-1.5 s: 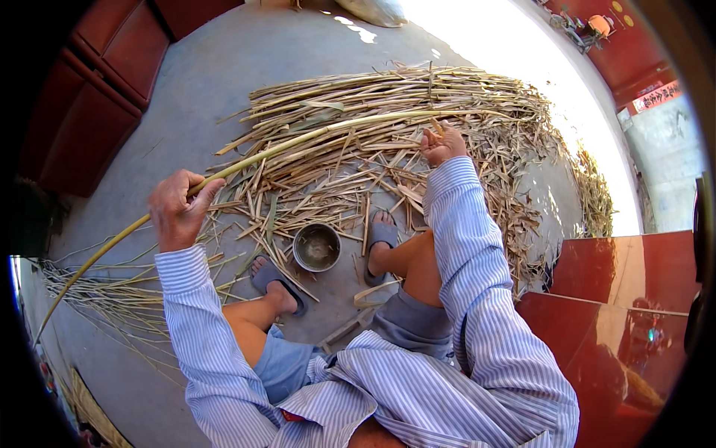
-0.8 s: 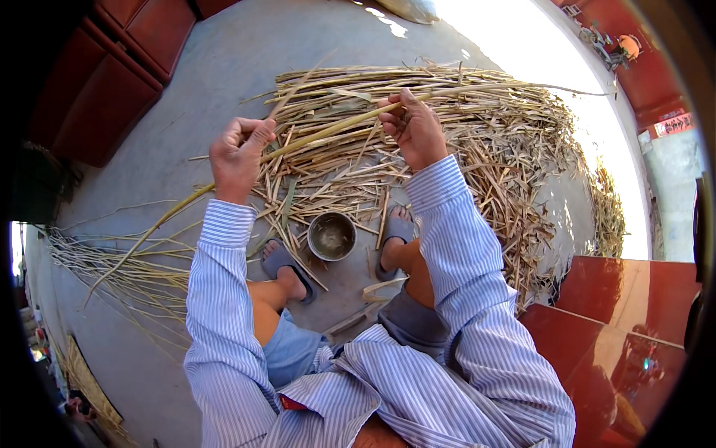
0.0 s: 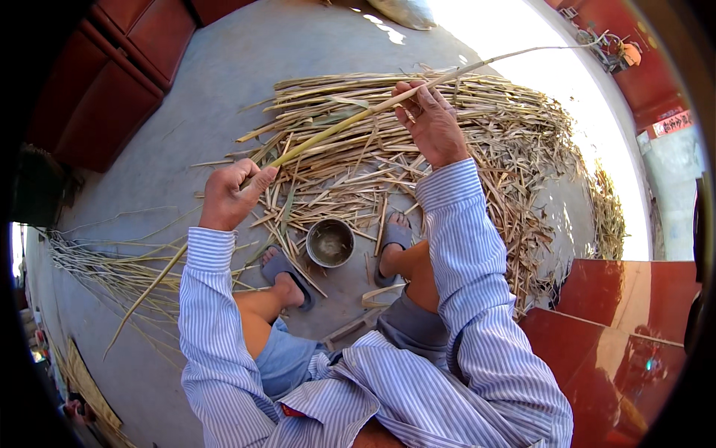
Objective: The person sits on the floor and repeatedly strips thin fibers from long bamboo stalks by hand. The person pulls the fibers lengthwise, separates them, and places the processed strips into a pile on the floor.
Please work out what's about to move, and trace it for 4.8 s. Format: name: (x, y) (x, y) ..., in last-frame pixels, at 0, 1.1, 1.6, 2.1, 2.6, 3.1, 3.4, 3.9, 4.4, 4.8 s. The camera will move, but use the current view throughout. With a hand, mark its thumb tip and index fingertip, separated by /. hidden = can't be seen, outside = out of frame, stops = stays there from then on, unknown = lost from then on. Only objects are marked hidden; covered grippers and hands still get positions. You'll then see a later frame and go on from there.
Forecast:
thin yellow-green bamboo stalk: (293, 153) (264, 154) (268, 174) (263, 175) (260, 185) (265, 179) (269, 177) (256, 184) (273, 172) (282, 169)
left hand: (275, 172)/(259, 183) (252, 177)/(232, 190) (242, 197)/(227, 205) (284, 171)/(269, 172) (264, 192)/(250, 194) (283, 172)/(267, 179) (290, 169)/(272, 174) (278, 180)/(264, 181) (297, 162)/(282, 169) (307, 164)/(288, 167)
right hand: (425, 87)/(412, 83) (485, 109)/(469, 111) (430, 92)/(419, 94) (382, 99)/(374, 104) (430, 97)/(422, 102) (447, 92)/(437, 89) (380, 100)/(376, 104) (429, 94)/(425, 97) (388, 101)/(381, 100) (394, 94)/(394, 102)

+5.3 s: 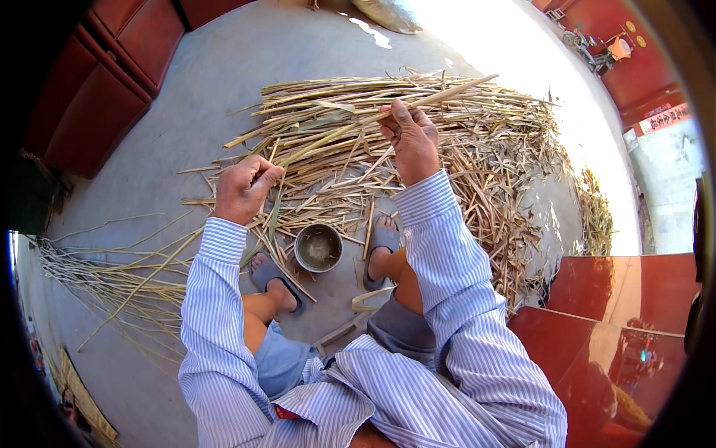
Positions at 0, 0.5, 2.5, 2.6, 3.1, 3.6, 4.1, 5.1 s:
thin yellow-green bamboo stalk: (262, 174) (255, 178) (257, 173) (255, 178) (247, 185) (241, 186) (247, 182) (266, 170)
left hand: (278, 170)/(268, 171) (267, 174)/(252, 185) (281, 168)/(272, 171) (280, 171)/(270, 175) (267, 179)/(253, 183) (259, 179)/(246, 184) (271, 175)/(254, 179) (297, 160)/(280, 167)
right hand: (402, 100)/(399, 103) (417, 98)/(411, 99) (449, 97)/(441, 100) (417, 99)/(409, 100) (433, 96)/(424, 103) (416, 99)/(407, 99) (417, 100)/(410, 107) (408, 105)/(396, 107)

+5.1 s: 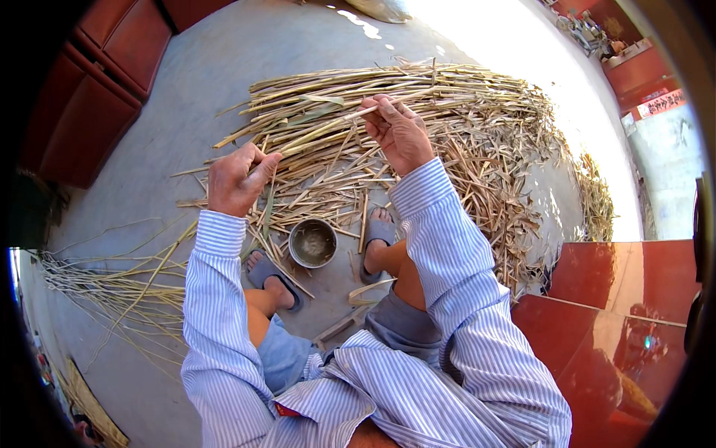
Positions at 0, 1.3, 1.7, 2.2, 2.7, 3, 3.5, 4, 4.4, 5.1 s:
thin yellow-green bamboo stalk: (248, 170) (238, 186) (235, 187) (228, 184) (231, 187) (220, 202) (165, 214) (122, 195) hidden hidden
left hand: (279, 158)/(263, 166) (264, 178)/(244, 185) (262, 177)/(243, 184) (251, 172)/(236, 186) (256, 179)/(236, 189) (268, 177)/(250, 182) (309, 153)/(299, 152) (286, 161)/(278, 160) (230, 206)/(234, 207) (233, 227)/(217, 223)
right hand: (391, 95)/(379, 97) (400, 98)/(394, 105) (420, 93)/(408, 100) (415, 92)/(407, 89) (508, 121)/(497, 124) (428, 114)/(419, 121) (439, 139)/(436, 143) (407, 167)/(406, 171) (286, 230)/(283, 235) (262, 272)/(266, 266)

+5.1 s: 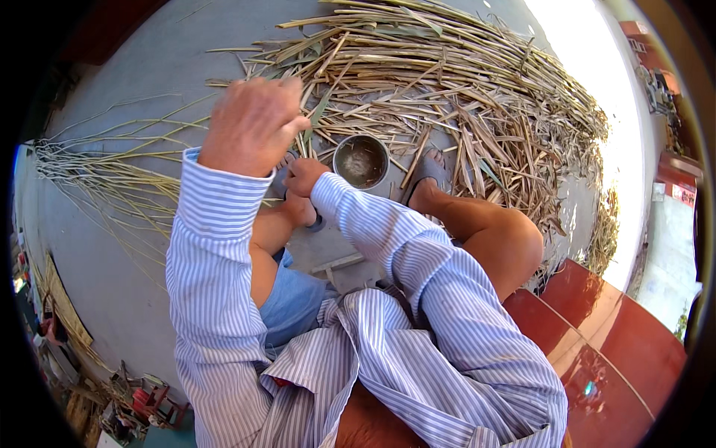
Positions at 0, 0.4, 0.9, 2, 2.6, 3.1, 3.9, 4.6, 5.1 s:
thick golden bamboo stalk: hidden hidden hidden (449, 87) (516, 58) (562, 105) (537, 80) (503, 69) (542, 84)
left hand: (310, 121)/(291, 108) (319, 140)/(313, 114) (325, 147)/(326, 117) (324, 143)/(323, 115) (358, 65)/(364, 33) (435, 65)/(403, 46) (436, 22)/(422, 5) outside (454, 45)/(418, 30)
right hand: (291, 181)/(296, 175) (362, 176)/(362, 167) (389, 94)/(391, 99) (424, 84)/(430, 87) (485, 36)/(481, 40) (465, 59)/(456, 59) (529, 68)/(519, 72) (513, 59)/(500, 67) (508, 59)/(495, 60)

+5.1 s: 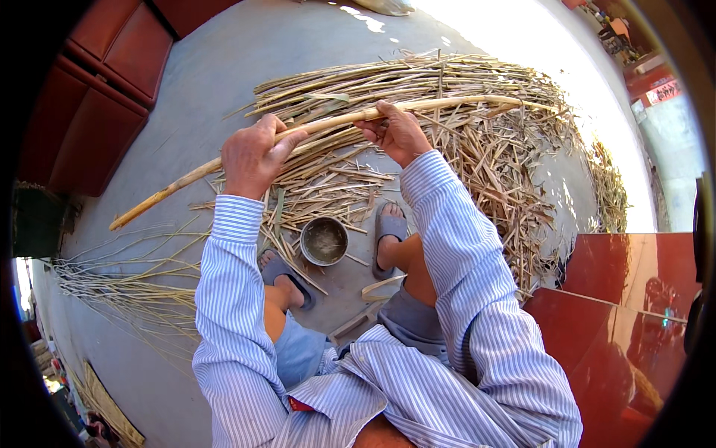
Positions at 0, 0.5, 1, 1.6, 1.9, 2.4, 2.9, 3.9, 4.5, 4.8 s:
thick golden bamboo stalk: (408, 106) (384, 106) (383, 110) (368, 106) (370, 103) (377, 114) (310, 139) (340, 122) (311, 120) (304, 119)
left hand: (305, 133)/(280, 135) (280, 134)/(258, 132) (251, 133)/(234, 132) (222, 143)/(206, 144) (205, 160)/(191, 150) (290, 142)/(278, 138) (275, 152)/(258, 162) (233, 162)/(221, 163) (259, 137)/(240, 142) (249, 138)/(228, 147)
right hand: (379, 102)/(370, 109) (382, 104)/(370, 108) (406, 95)/(398, 100) (399, 87)/(397, 98) (411, 83)/(410, 95) (326, 118)/(321, 125) (420, 100)/(410, 95) (447, 110)/(435, 105) (420, 100)/(410, 103) (411, 97)/(403, 100)

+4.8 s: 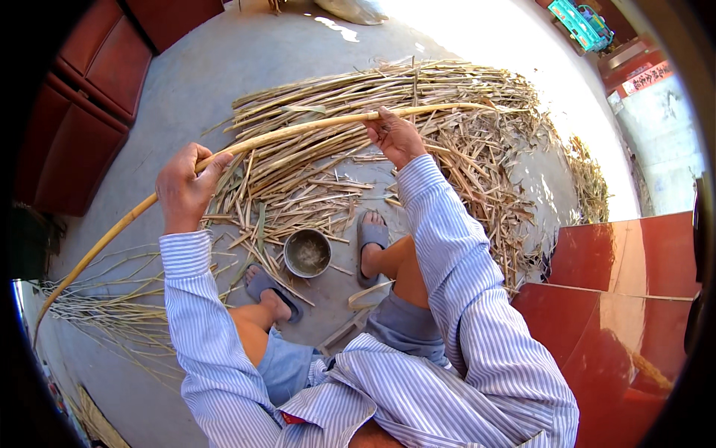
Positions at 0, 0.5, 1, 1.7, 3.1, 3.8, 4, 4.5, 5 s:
thick golden bamboo stalk: (280, 133) (282, 137) (288, 135) (297, 137) (268, 146) (205, 186) (202, 197) (233, 177) (240, 180)
left hand: (226, 154)/(207, 164) (209, 175)/(194, 194) (222, 174)/(202, 169) (262, 150)/(257, 151) (277, 146)/(258, 153) (234, 160)/(219, 170) (206, 197)/(194, 204) (230, 179)/(223, 187) (232, 189)/(219, 207)
right hand: (383, 106)/(376, 109) (381, 100)/(376, 88) (393, 93)/(390, 95) (349, 103)/(342, 99) (343, 100)/(334, 105) (418, 99)/(403, 107) (385, 99)/(375, 105) (348, 99)/(342, 96) (353, 85)/(343, 89)

